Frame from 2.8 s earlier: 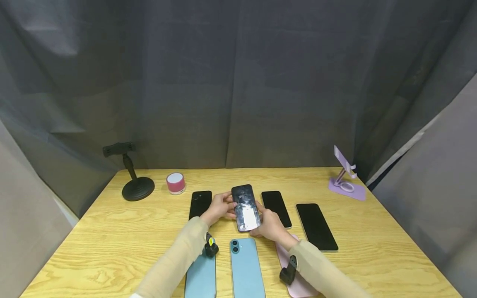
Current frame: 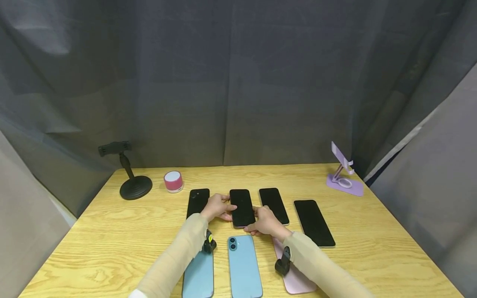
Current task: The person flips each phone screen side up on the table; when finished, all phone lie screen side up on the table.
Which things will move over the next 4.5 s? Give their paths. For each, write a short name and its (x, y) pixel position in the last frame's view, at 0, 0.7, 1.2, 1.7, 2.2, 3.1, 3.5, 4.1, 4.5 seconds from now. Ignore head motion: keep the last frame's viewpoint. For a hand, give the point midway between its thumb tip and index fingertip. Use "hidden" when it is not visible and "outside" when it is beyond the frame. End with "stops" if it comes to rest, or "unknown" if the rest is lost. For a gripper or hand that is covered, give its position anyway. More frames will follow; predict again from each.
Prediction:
black phone: (198, 205) (198, 205) (198, 205) (198, 205) (198, 205) (201, 210) stops
left hand: (241, 200) (239, 200) (239, 201) (236, 199) (221, 188) (212, 192) (210, 195) stops
right hand: (256, 216) (256, 215) (256, 215) (257, 215) (240, 213) (222, 219) (222, 218) (220, 224) (220, 220)

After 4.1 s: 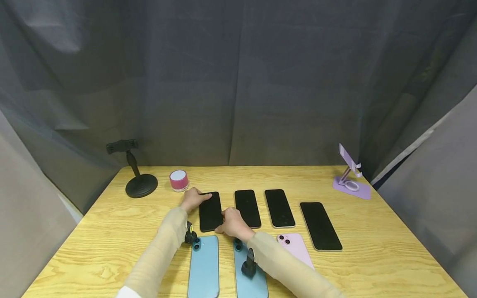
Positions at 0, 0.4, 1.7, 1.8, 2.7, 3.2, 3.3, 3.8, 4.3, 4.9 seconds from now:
black phone: (211, 212) (210, 211) (211, 205) (211, 204) (211, 201) (214, 201) (214, 201) (214, 202) (215, 202) (213, 205)
left hand: (214, 196) (214, 196) (215, 194) (215, 193) (218, 186) (217, 186) (218, 186) (219, 192) (214, 195) (211, 197)
right hand: (225, 224) (226, 221) (219, 222) (219, 222) (221, 210) (223, 206) (224, 206) (225, 205) (230, 204) (228, 210)

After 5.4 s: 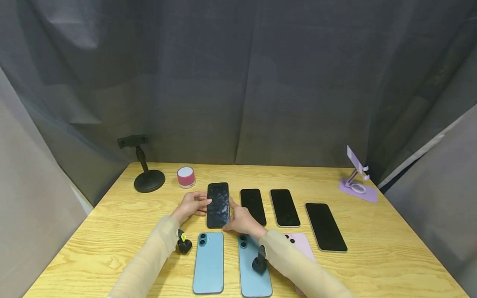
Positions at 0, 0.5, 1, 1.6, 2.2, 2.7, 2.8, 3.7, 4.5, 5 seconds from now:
left hand: (217, 196) (219, 197) (218, 198) (217, 199) (217, 199) (217, 199) (217, 199) (217, 200) (218, 194) (250, 196)
right hand: (234, 210) (233, 211) (232, 212) (232, 214) (232, 214) (232, 214) (232, 214) (232, 213) (233, 212) (246, 224)

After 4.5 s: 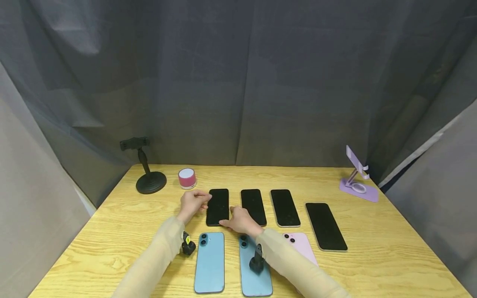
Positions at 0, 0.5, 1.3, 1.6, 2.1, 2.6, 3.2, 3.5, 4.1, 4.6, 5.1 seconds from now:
left hand: (219, 195) (250, 196) (291, 233) (293, 236) (294, 237) (294, 236) (294, 237) (294, 238) (298, 236) (301, 230) (299, 231)
right hand: (233, 213) (247, 224) (313, 263) (316, 278) (312, 273) (312, 274) (311, 271) (307, 270) (305, 268) (306, 263) (306, 260)

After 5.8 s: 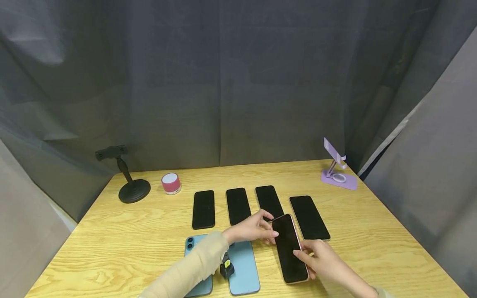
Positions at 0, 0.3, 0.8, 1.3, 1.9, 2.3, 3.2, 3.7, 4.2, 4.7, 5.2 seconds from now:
right hand: (300, 253) (299, 250) (300, 242) (300, 243) (299, 257) stops

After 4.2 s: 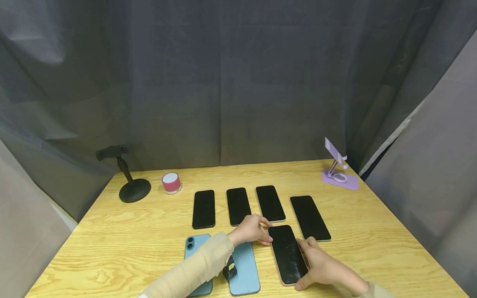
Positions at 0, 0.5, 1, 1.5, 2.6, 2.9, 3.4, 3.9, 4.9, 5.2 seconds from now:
left hand: (279, 231) (279, 231) (277, 231) (268, 229) (242, 239) (243, 239) (244, 237) (245, 236) (250, 239) (250, 232)
right hand: (301, 259) (301, 259) (302, 257) (284, 245) (254, 266) (254, 265) (254, 264) (255, 264) (248, 257) (247, 252)

